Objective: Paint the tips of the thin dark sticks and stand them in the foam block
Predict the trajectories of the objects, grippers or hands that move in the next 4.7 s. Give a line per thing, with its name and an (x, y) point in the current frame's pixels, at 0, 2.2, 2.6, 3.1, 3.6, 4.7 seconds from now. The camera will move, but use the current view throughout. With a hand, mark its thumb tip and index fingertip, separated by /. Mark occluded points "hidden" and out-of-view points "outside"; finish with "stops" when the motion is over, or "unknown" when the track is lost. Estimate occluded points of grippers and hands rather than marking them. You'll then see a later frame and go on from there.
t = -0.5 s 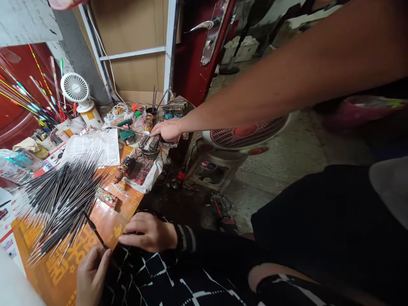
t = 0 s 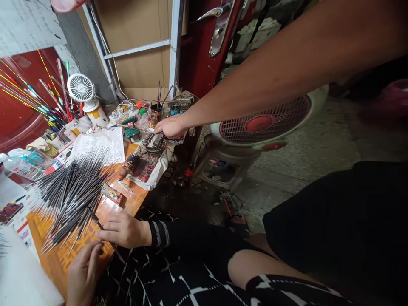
thin black paintbrush: (106, 235) (122, 218) (133, 211) (135, 220) (136, 226) (138, 208)
left hand: (99, 248)/(101, 245) (62, 240)/(60, 229) (85, 224)/(80, 218) (81, 243)/(81, 241) (88, 231)/(87, 233) (84, 228)/(83, 220)
right hand: (104, 240)/(97, 234) (121, 228)/(110, 219) (131, 219)/(122, 210) (131, 222)/(119, 214) (130, 225)/(118, 220) (140, 215)/(131, 209)

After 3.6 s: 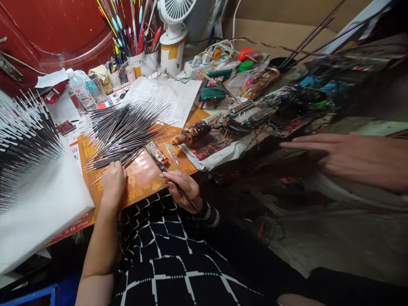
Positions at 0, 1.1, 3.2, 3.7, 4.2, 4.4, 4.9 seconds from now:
thin black paintbrush: (178, 187) (194, 173) hidden hidden (188, 195) (162, 193) (160, 192)
left hand: (121, 168)/(120, 169) (122, 164)/(122, 157) (212, 113)/(211, 114) (207, 102)/(208, 101) (127, 175)/(125, 171) (125, 181)/(123, 177) (123, 180)/(123, 176)
right hand: (169, 183)/(163, 173) (190, 181)/(188, 170) unknown

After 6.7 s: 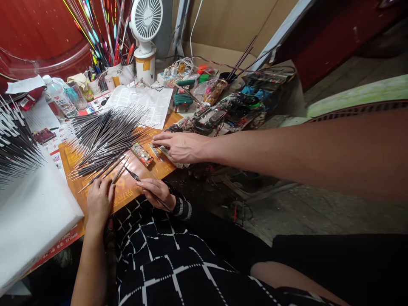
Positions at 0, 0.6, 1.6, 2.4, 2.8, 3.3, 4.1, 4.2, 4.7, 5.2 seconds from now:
thin black paintbrush: (147, 188) (148, 188) (201, 171) (259, 167) (269, 166) (271, 167) (266, 175) (262, 177) (200, 174) (177, 178)
left hand: (113, 184)/(112, 180) (111, 184)/(111, 179) (139, 138)/(138, 138) (196, 110)/(187, 114) (202, 108)/(192, 113) unknown
right hand: (143, 191)/(137, 183) (145, 191)/(138, 184) (195, 175)/(193, 163) (248, 166)/(252, 153) (256, 166)/(261, 152) (259, 168)/(267, 153) (256, 173)/(258, 161) (251, 174)/(249, 164) (195, 175)/(190, 165) (172, 181)/(166, 173)

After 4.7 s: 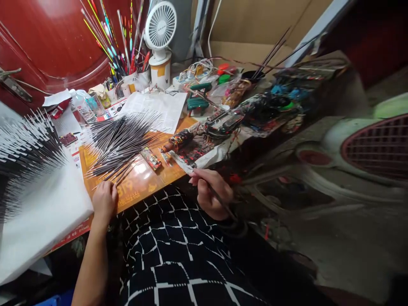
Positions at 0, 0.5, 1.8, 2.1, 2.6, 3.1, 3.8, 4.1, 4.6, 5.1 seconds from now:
thin black paintbrush: (204, 181) (181, 182) (158, 161) (156, 161) (157, 163) (158, 164) (160, 164) (168, 195) (166, 192) (164, 191)
left hand: (114, 185)/(114, 187) (113, 187)/(114, 185) (110, 184)/(113, 178) (109, 184)/(112, 178) (109, 186)/(113, 180) (113, 186)/(115, 180) stops
right hand: (200, 181)/(193, 171) (177, 185)/(170, 177) (151, 168)/(152, 152) (152, 167)/(151, 152) (153, 167)/(151, 153) (153, 169)/(152, 154) (152, 177)/(156, 159) (161, 190)/(155, 185) (159, 188)/(152, 180) (158, 187)/(150, 179)

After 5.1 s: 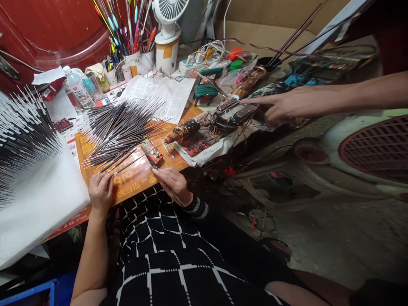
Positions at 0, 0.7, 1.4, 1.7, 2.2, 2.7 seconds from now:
thin black paintbrush: (166, 183) (168, 185) (136, 200) (137, 200) (136, 199) (137, 203)
right hand: (159, 179)/(152, 170) (160, 181)/(155, 173) (136, 201)/(127, 195) (135, 200)/(126, 194) (135, 200)/(126, 194) (137, 203)/(126, 197)

